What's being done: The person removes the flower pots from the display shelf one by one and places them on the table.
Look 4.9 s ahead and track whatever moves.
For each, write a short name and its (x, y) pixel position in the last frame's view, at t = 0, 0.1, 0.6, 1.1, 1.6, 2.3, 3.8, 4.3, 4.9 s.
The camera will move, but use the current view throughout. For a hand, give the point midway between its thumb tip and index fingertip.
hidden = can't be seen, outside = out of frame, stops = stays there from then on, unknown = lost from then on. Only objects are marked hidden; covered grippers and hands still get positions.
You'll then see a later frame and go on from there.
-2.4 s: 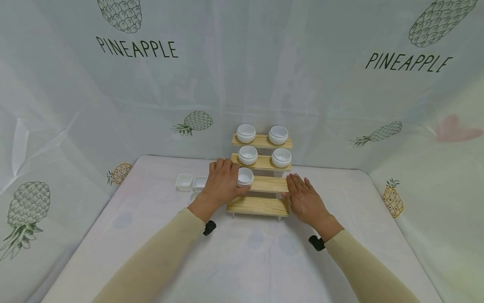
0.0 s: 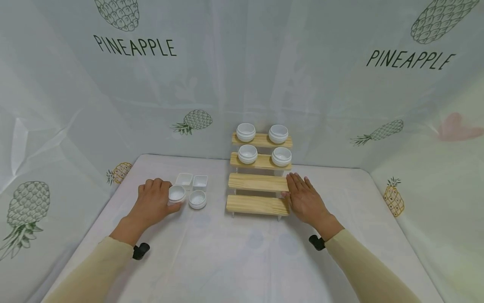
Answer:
left hand: (173, 200) (173, 201) (175, 200) (175, 200) (174, 201) (175, 193) (266, 158) (282, 158) (285, 158)

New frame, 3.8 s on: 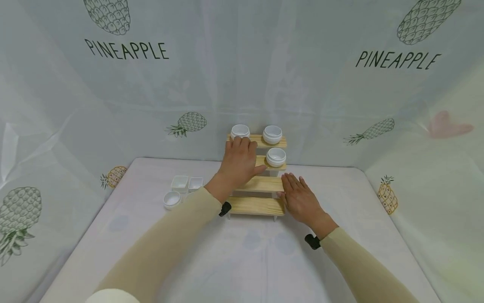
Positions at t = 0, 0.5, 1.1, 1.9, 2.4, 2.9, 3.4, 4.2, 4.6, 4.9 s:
round white flower pot: (276, 157) (276, 157) (279, 157) (258, 173) (214, 191) (197, 218) (190, 222) stops
left hand: (260, 159) (276, 158) (279, 159) (257, 174) (213, 194) (195, 223) (188, 226) (185, 224) (184, 224) (187, 212)

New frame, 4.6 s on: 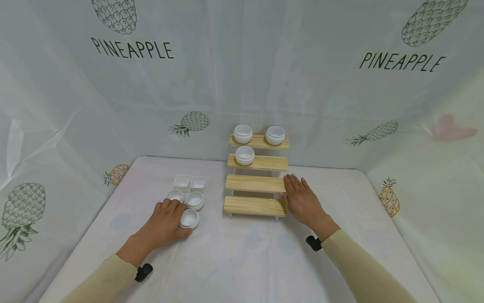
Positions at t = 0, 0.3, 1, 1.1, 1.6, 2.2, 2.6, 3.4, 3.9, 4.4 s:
round white flower pot: (244, 156) (244, 156) (244, 156) (244, 156) (246, 154) (241, 157) (231, 163) (183, 186) (165, 210) (167, 218)
left hand: (186, 223) (188, 211) (235, 159) (238, 158) (245, 155) (241, 158) (230, 165) (180, 189) (161, 213) (163, 222)

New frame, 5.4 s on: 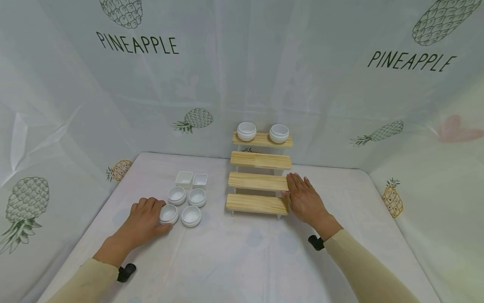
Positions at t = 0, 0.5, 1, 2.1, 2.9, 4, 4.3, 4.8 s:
round white flower pot: (279, 133) (279, 133) (279, 133) (279, 133) (279, 133) (282, 134) (281, 138) (267, 152)
left hand: (164, 219) (165, 217) (177, 197) (241, 142) (280, 131) (283, 136) (282, 139) (267, 153)

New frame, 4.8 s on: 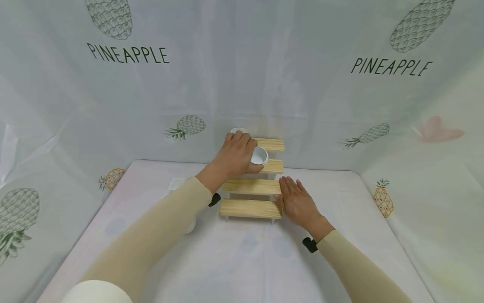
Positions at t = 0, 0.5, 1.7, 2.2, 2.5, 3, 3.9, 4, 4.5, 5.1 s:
round white flower pot: (259, 157) (221, 176) (185, 243) (180, 245) stops
left hand: (258, 157) (222, 177) (185, 247) (180, 248) (179, 247) (178, 247) (177, 244) (178, 243) (180, 221) (190, 181)

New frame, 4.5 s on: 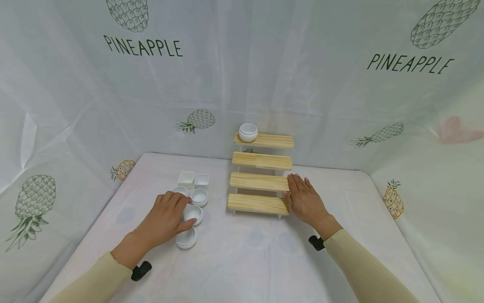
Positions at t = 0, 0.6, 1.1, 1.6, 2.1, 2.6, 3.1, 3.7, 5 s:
round white flower pot: (248, 132) (248, 132) (248, 132) (248, 132) (249, 132) (249, 132) (249, 133) (241, 133) (189, 187)
left hand: (190, 215) (200, 175) (222, 147) (241, 135) (248, 132) (249, 131) (249, 134) (240, 135) (187, 190)

